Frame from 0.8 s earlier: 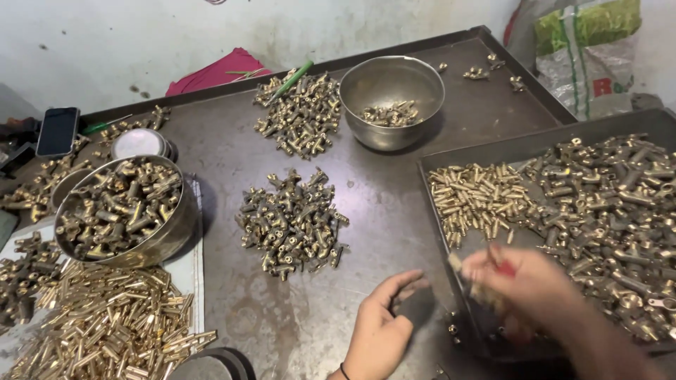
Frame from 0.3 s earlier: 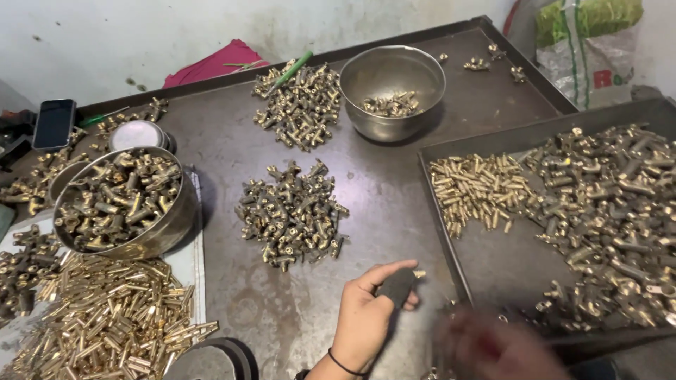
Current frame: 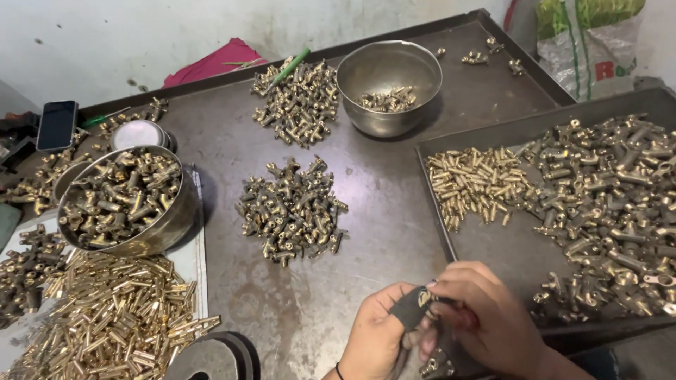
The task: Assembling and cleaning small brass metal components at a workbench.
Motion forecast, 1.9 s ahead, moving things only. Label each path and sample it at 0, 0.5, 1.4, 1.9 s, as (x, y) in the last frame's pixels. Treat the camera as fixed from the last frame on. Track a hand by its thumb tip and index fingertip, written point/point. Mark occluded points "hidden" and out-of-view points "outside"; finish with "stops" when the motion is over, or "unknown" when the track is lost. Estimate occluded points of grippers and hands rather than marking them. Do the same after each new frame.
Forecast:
red-handled screwdriver: (465, 316) (531, 274) (512, 284) (492, 298)
small brass pin: (425, 299) (423, 283) hidden hidden
brass valve body with flange: (450, 307) (450, 307) (443, 300) (438, 295)
left hand: (420, 300)/(426, 309) (405, 277)/(418, 258) (434, 312)/(440, 298) (416, 327)/(425, 260)
right hand: (442, 308)/(436, 287) (498, 278)/(486, 264) (482, 288)/(471, 269) (462, 301)/(462, 281)

